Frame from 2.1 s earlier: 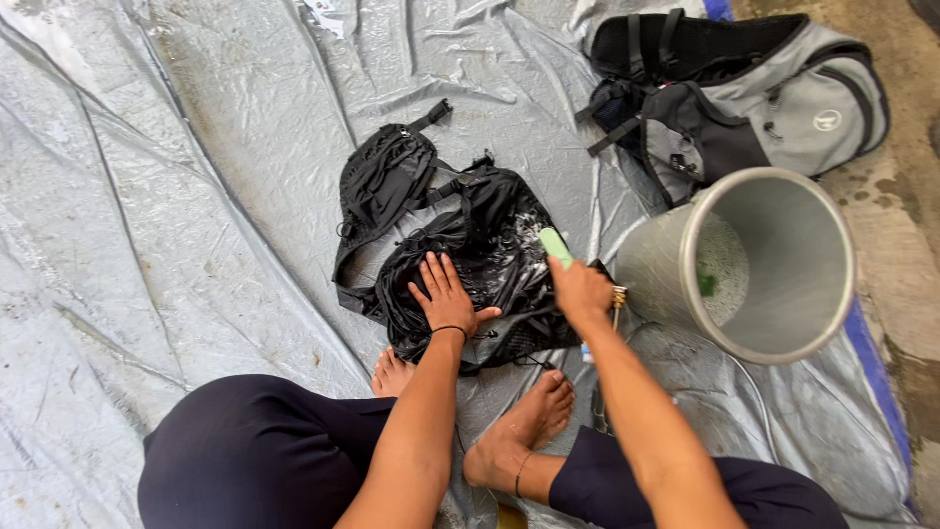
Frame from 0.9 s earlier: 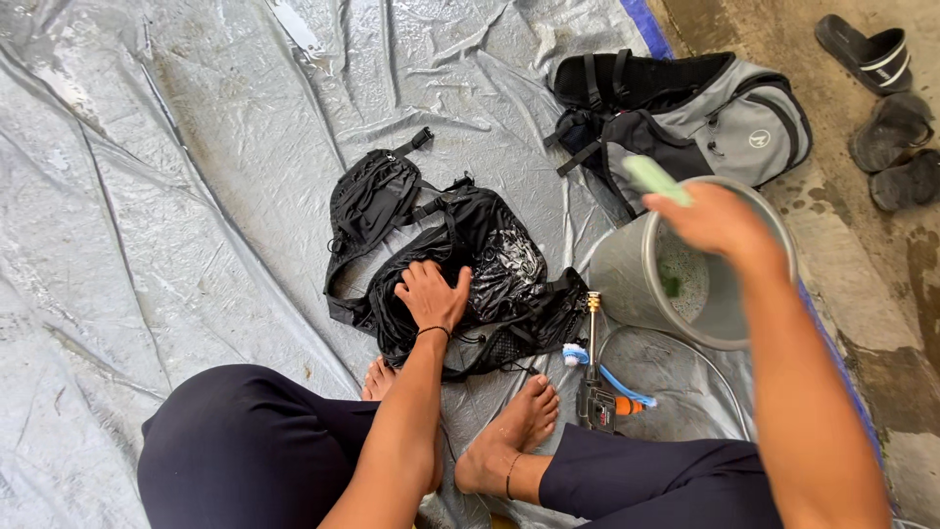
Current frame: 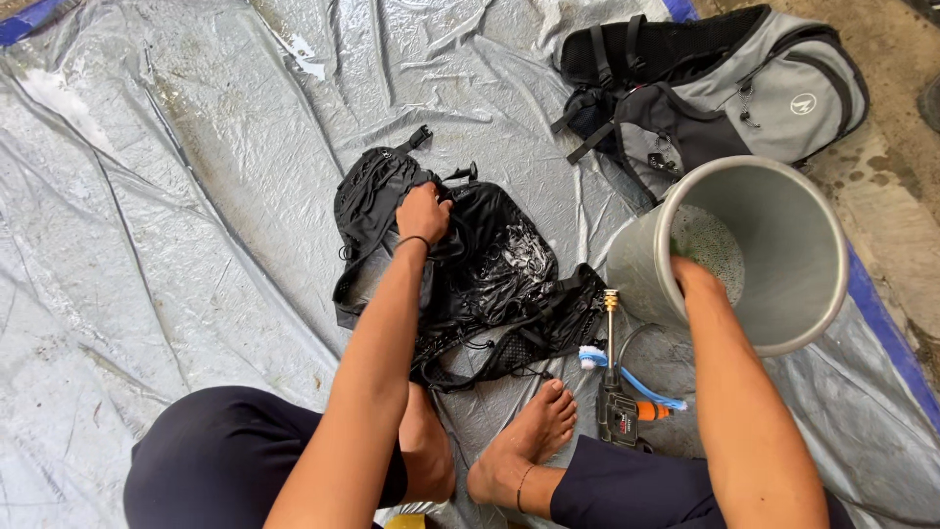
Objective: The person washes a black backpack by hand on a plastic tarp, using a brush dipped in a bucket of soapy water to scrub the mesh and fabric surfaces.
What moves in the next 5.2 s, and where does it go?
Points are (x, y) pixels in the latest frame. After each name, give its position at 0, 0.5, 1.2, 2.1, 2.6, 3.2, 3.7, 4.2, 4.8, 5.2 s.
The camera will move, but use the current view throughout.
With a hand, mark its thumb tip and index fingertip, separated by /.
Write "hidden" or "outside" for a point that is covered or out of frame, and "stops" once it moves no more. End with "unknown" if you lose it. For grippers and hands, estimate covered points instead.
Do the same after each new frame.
light green scrub brush: (695, 241) (718, 224) (452, 264) (491, 206) (486, 199) (469, 204) (478, 244) (466, 290) (709, 157) (709, 198)
left hand: (447, 203)/(435, 195) (451, 273)/(443, 244) (464, 321)/(420, 279) (470, 326)/(415, 280) stops
right hand: (659, 265)/(687, 277) (720, 242)/(731, 266) (458, 274)/(480, 257) (488, 222)/(516, 221) (479, 212)/(505, 215) (463, 216)/(491, 220) (473, 262)/(500, 258) (469, 308)/(493, 298) (702, 162)/(745, 185) (687, 288)/(696, 293)

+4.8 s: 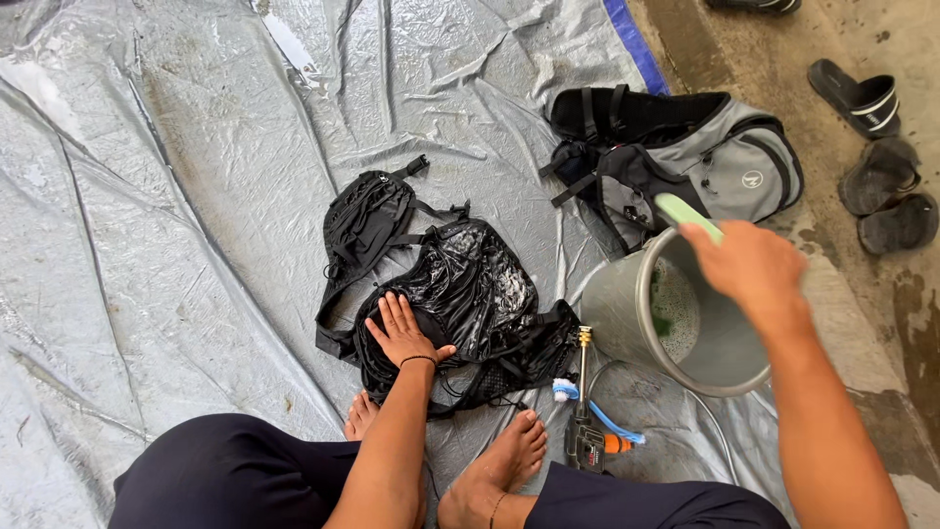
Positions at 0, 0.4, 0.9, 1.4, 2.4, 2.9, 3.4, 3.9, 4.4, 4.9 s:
light green scrub brush: (690, 219) (688, 254) (685, 297) (482, 311) (446, 302) (475, 238) (466, 234) (479, 238) (438, 246) (442, 298)
right hand: (686, 223)/(717, 246) (655, 331)/(661, 335) (708, 297)/(727, 331) (491, 329)/(512, 321) (452, 319)/(472, 302) (475, 250)/(496, 256) (463, 245)/(486, 249) (474, 253)/(494, 260) (435, 268)/(463, 250) (445, 314)/(469, 304)

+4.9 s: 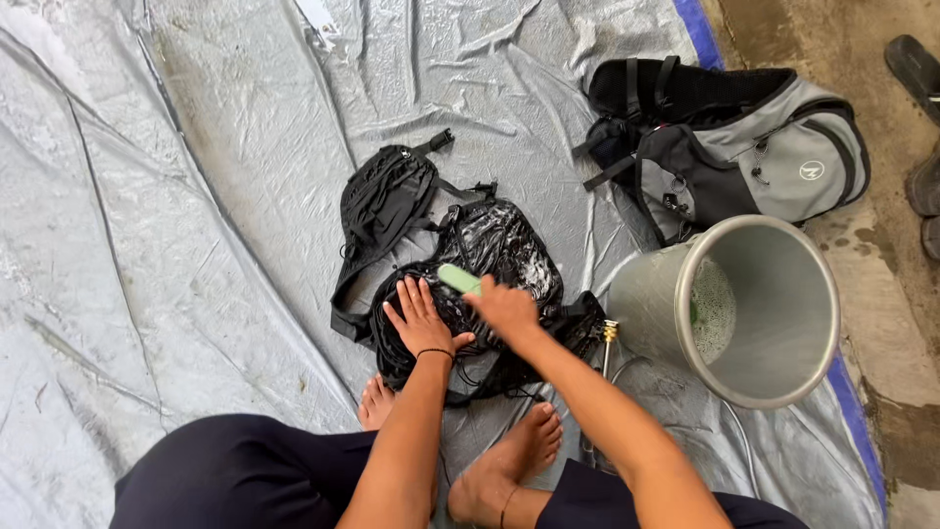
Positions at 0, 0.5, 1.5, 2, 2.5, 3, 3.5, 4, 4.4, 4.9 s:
light green scrub brush: (461, 281) (653, 219) (752, 293) (492, 340) (476, 311) (525, 257) (521, 238) (454, 253) (458, 250) (426, 282)
right hand: (463, 298)/(489, 289) (650, 232)/(695, 238) (779, 306)/(793, 341) (497, 356)/(521, 345) (486, 326)/(507, 302) (522, 279)/(547, 277) (515, 250)/(533, 261) (450, 275)/(479, 261) (458, 272)/(480, 273) (431, 296)/(454, 285)

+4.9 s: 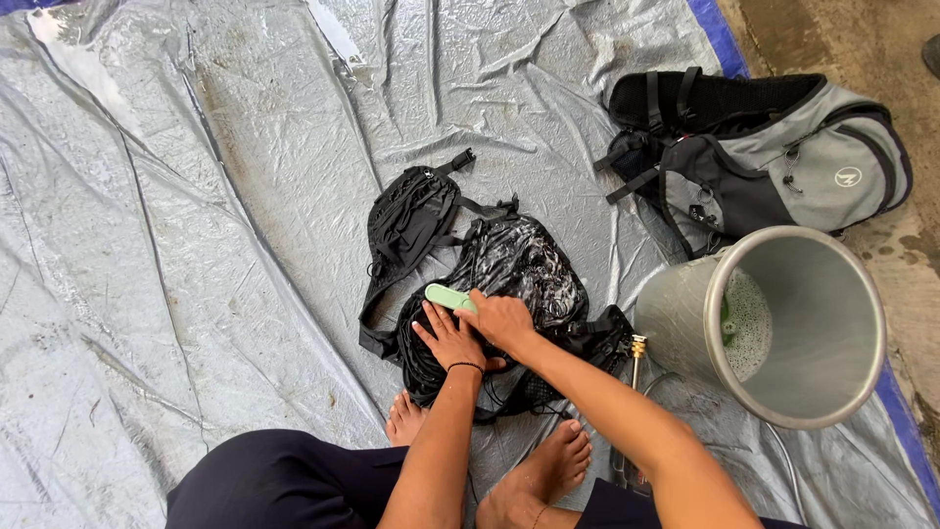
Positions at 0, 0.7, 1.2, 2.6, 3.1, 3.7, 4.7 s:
light green scrub brush: (451, 298) (527, 233) (499, 236) (588, 252) (747, 327) (776, 320) (514, 285)
left hand: (484, 349)/(460, 305) (500, 362)/(460, 294) (503, 365)/(459, 295) (503, 363)/(461, 294) stops
right hand: (456, 313)/(478, 301) (522, 250)/(543, 263) (499, 261)/(528, 254) (582, 269)/(623, 276) (748, 320)/(777, 338) (798, 325)/(815, 372) (522, 309)/(543, 298)

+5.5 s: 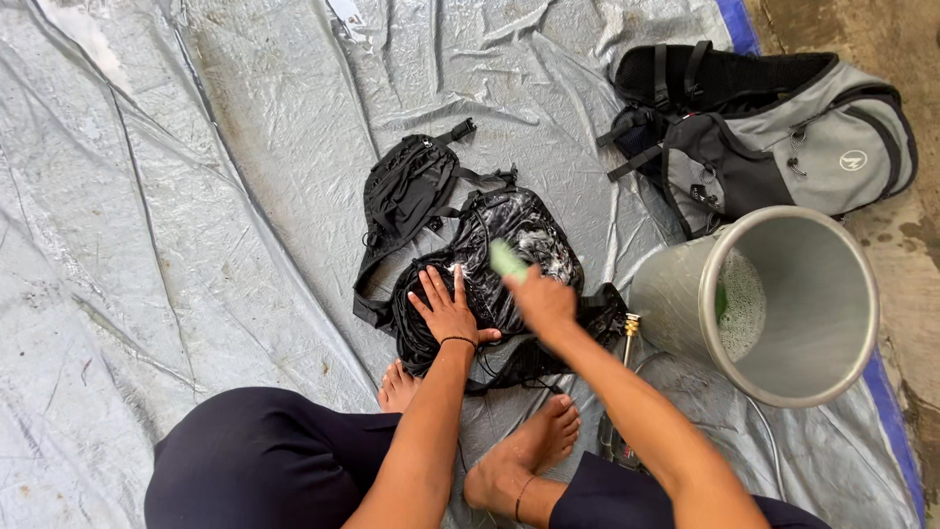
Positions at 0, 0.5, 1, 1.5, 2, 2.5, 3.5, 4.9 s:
light green scrub brush: (510, 262) (488, 283) (529, 280) (558, 270) (502, 320) (508, 314) (538, 247) (506, 241)
left hand: (498, 336)/(455, 268) (497, 337)/(455, 271) (499, 337)/(456, 272) (499, 335)/(455, 269) (488, 329)/(497, 269) (484, 312)/(468, 286) (500, 343)/(484, 276) (502, 346)/(481, 279)
right hand: (500, 284)/(532, 283) (486, 305)/(513, 298) (533, 297)/(561, 299) (555, 284)/(578, 300) (500, 339)/(522, 346) (497, 329)/(509, 346) (537, 266)/(557, 271) (513, 262)/(537, 262)

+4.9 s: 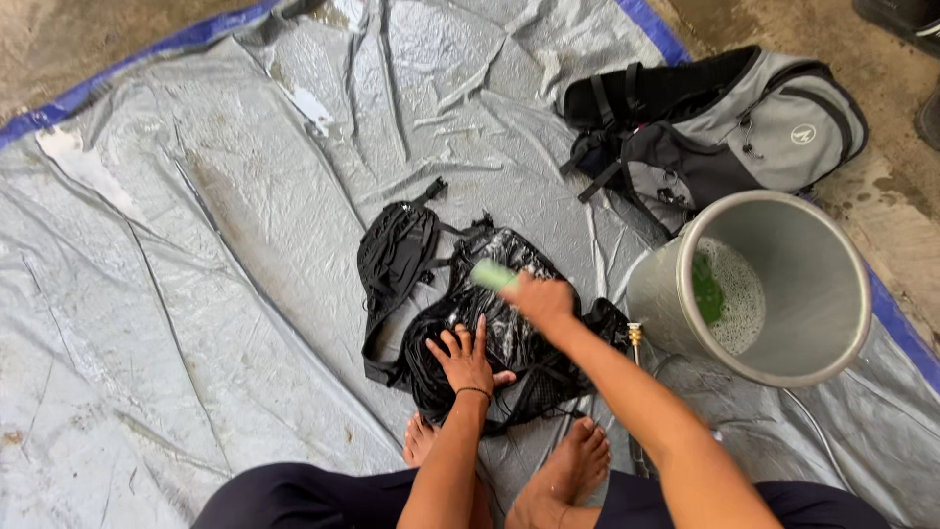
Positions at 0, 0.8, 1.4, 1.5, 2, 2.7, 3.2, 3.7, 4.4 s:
light green scrub brush: (496, 276) (544, 300) (566, 300) (586, 287) (715, 265) (717, 296) (563, 313) (450, 324) (473, 324)
left hand: (514, 377)/(480, 316) (513, 374)/(478, 315) (513, 369)/(475, 317) (514, 368)/(473, 318) (512, 369)/(471, 324) (500, 355)/(501, 323) (514, 374)/(470, 317) (503, 382)/(463, 340) (513, 381)/(464, 340)
right hand: (507, 294)/(530, 289) (546, 319)/(574, 316) (563, 324)/(601, 324) (585, 317)/(620, 322) (719, 274)/(720, 295) (739, 295)/(758, 320) (587, 308)/(606, 328) (462, 336)/(475, 324) (487, 339)/(502, 328)

